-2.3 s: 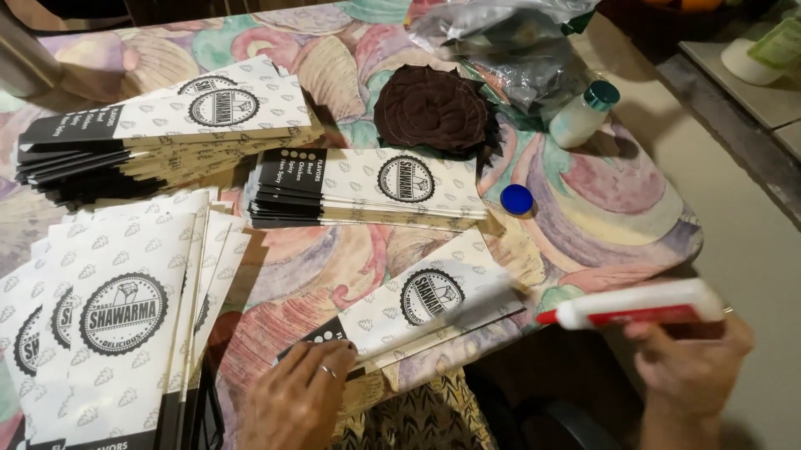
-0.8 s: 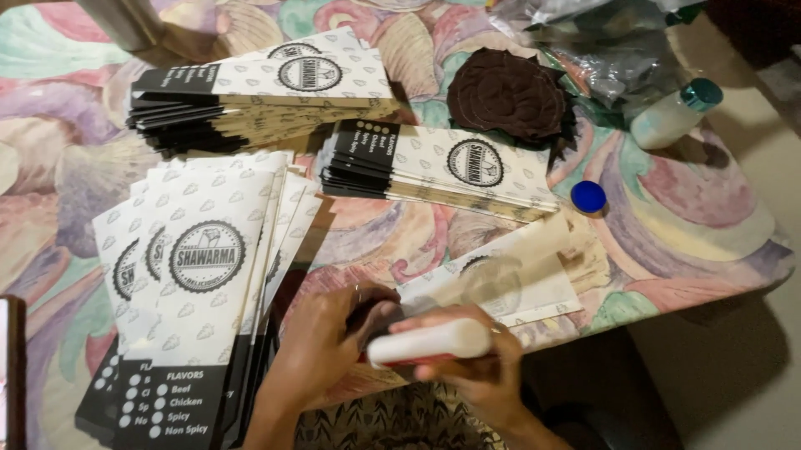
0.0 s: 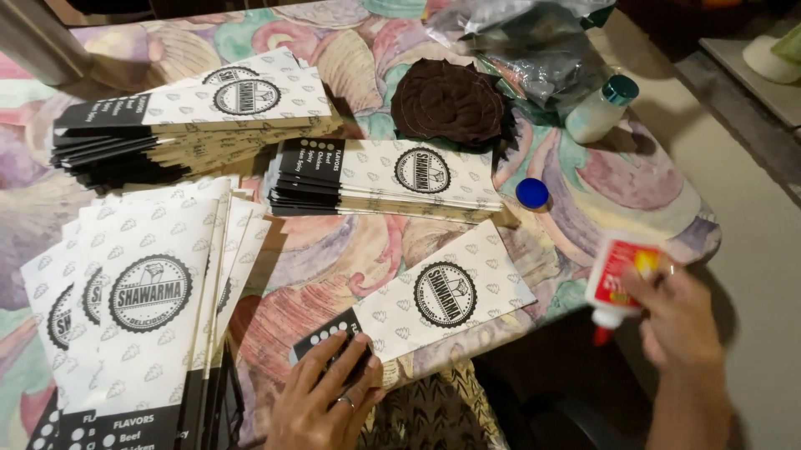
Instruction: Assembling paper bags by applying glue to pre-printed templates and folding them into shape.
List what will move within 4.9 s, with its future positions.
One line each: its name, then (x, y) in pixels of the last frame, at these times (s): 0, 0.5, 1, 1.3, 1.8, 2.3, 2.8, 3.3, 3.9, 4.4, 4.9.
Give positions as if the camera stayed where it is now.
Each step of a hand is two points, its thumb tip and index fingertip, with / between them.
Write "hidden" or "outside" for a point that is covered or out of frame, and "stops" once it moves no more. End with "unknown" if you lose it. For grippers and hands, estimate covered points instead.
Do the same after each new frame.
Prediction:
white glue bottle with red label and nozzle: (621, 283) (606, 246) (606, 246) (606, 246) (606, 246) (606, 246) (606, 246) (606, 246) (606, 246) (604, 245) (658, 295)
black and white shawarma paper bag: (419, 304) (401, 306) (405, 305) (406, 305) (406, 307) (411, 314) (412, 315) (386, 167) stops
black and white shawarma paper bag: (145, 320) (145, 320) (145, 320) (145, 320) (145, 320) (145, 320) (145, 320) (416, 330) (420, 307) stops
left hand: (383, 397)/(379, 359) (377, 399)/(376, 367) (373, 383)/(375, 363) (372, 382)/(375, 369) (391, 403)/(389, 358) (385, 408)/(380, 361) (408, 390)/(389, 363) (408, 400)/(380, 356) (104, 373)/(85, 362) (378, 385)/(384, 342) (376, 365)/(390, 341)
right hand: (626, 275)/(624, 263) (507, 321)/(493, 309) (508, 321)/(494, 306) (505, 319)/(495, 306) (509, 317)/(497, 310) (444, 396)/(443, 338) (530, 288)/(533, 279) (436, 208)/(420, 181) (507, 321)/(468, 315) (595, 262)/(621, 225) (654, 314)/(682, 289)

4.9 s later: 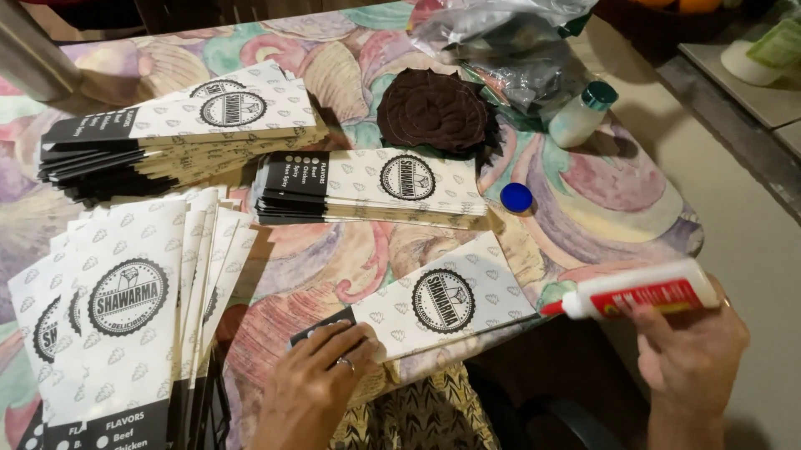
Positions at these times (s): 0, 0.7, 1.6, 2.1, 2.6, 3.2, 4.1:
white glue bottle with red label and nozzle: (638, 294) (609, 308) (389, 348) (573, 234) (578, 238) stops
black and white shawarma paper bag: (413, 307) (419, 305) (424, 291) (416, 311) stops
left hand: (365, 370)/(378, 346) (342, 318)/(346, 313) (342, 328)/(345, 319) (370, 382)/(373, 355) (377, 379)/(378, 356) (378, 378)/(379, 353) (360, 396)/(342, 386)
right hand: (637, 312)/(664, 287) (604, 321)/(639, 306) (418, 357)/(419, 329) (587, 229)/(602, 216) (500, 330)/(494, 319) (502, 331)/(495, 320) (503, 352)/(495, 304)

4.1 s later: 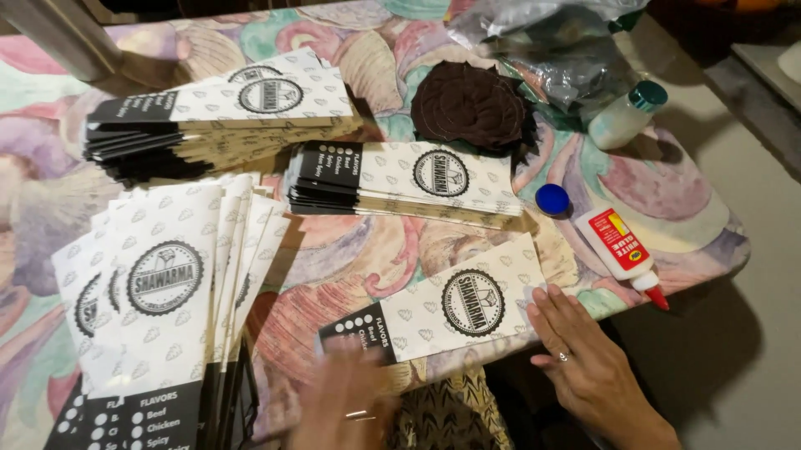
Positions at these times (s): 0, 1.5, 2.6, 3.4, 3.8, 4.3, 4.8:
black and white shawarma paper bag: (159, 310) (435, 319) (435, 308) stops
black and white shawarma paper bag: hidden (149, 293) (181, 301) stops
left hand: (379, 390)/(361, 379) (119, 357)/(101, 334) (386, 382)/(390, 354) (390, 378)/(395, 358) (406, 373)/(395, 383) (419, 401)/(407, 356) (410, 382)/(407, 359)
right hand: (532, 358)/(528, 309) (529, 323)/(487, 312) (556, 330)/(528, 318) (538, 335)/(528, 319) (539, 337)/(520, 327) (548, 336)/(525, 319) (521, 331)/(509, 331)

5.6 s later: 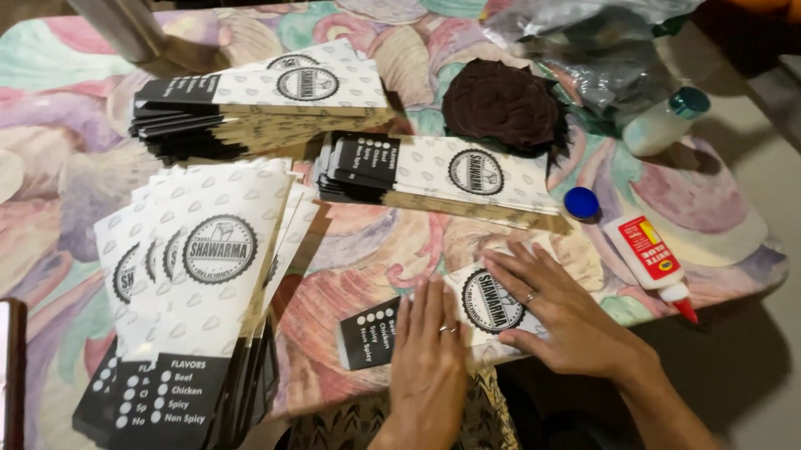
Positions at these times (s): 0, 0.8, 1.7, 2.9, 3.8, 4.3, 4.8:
white glue bottle with red label and nozzle: (650, 254) (650, 254) (650, 254) (750, 330) (611, 337) (445, 375) (473, 389)
left hand: (455, 338)/(448, 290) (393, 356)/(385, 315) (411, 390)/(417, 358) (410, 344)/(404, 338) (400, 312)/(391, 312) (393, 318)/(395, 307) (410, 381)/(418, 352)
right hand: (496, 336)/(482, 259) (525, 326)/(539, 236) (555, 344)/(551, 336) (730, 344)/(745, 318) (592, 350)/(629, 317) (436, 396)/(446, 353) (477, 412)/(459, 341)

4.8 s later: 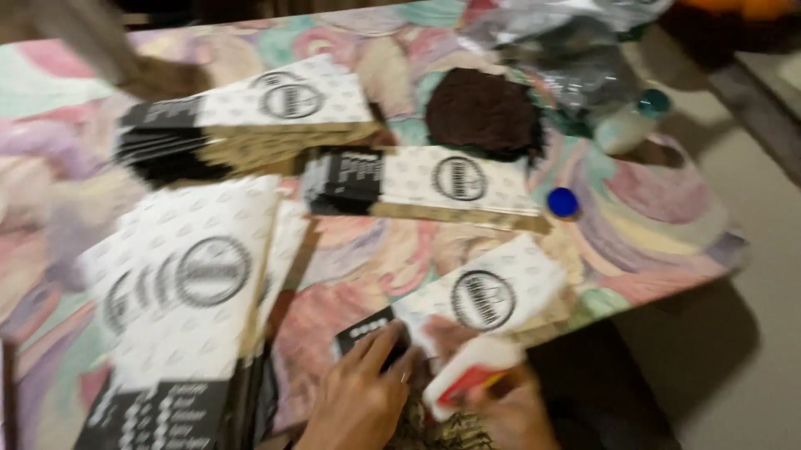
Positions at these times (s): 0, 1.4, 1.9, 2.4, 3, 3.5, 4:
white glue bottle with red label and nozzle: (469, 376) (614, 245) stops
black and white shawarma paper bag: (456, 309) (439, 321) (439, 324) (442, 327) (428, 175) (433, 181) (433, 181)
black and white shawarma paper bag: (200, 304) (200, 304) (200, 304) (200, 304) (382, 320) (455, 302) (456, 303)
left hand: (409, 375)/(415, 347) (422, 386)/(423, 371) (411, 393)/(412, 379) (409, 382)/(393, 367) (297, 357)/(277, 337) (280, 367)/(272, 351) (409, 364)/(415, 341)
right hand: (474, 397)/(453, 333) (535, 340)/(525, 326) (531, 350)/(522, 327) (550, 344)/(550, 320) (503, 217)/(474, 196) (536, 328)/(523, 317) (547, 335)/(542, 319)

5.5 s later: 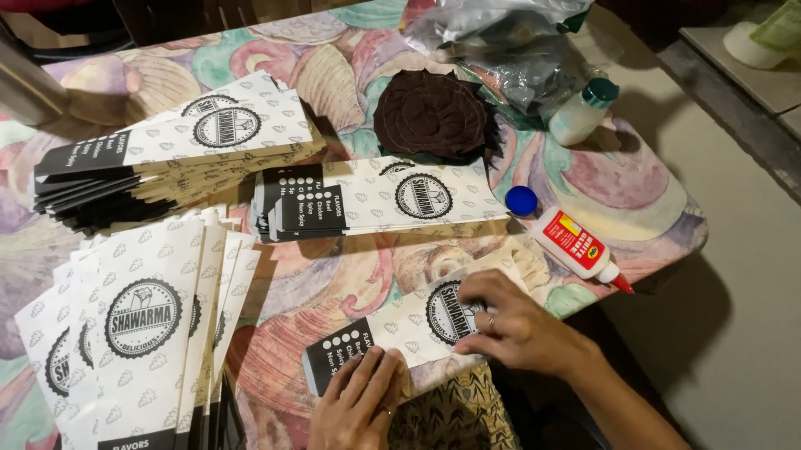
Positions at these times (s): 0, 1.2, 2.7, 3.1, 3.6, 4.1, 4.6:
white glue bottle with red label and nozzle: (576, 244) (576, 244) (662, 277) (620, 312) (607, 304) (471, 356) (426, 372)
black and white shawarma paper bag: (422, 323) (427, 318) (422, 321) (425, 316) (430, 313) (426, 309) (437, 305)
left hand: (408, 403)/(408, 380) (354, 371)/(321, 336) (383, 378)/(387, 360) (374, 362)/(375, 354) (350, 342)/(349, 344) (355, 334)/(350, 344) (362, 354)/(368, 342)
right hand: (457, 356)/(486, 336) (427, 394)/(423, 272) (661, 288)/(674, 261) (616, 327)/(649, 304) (600, 317)/(630, 299) (469, 381)/(482, 345) (432, 396)/(429, 353)

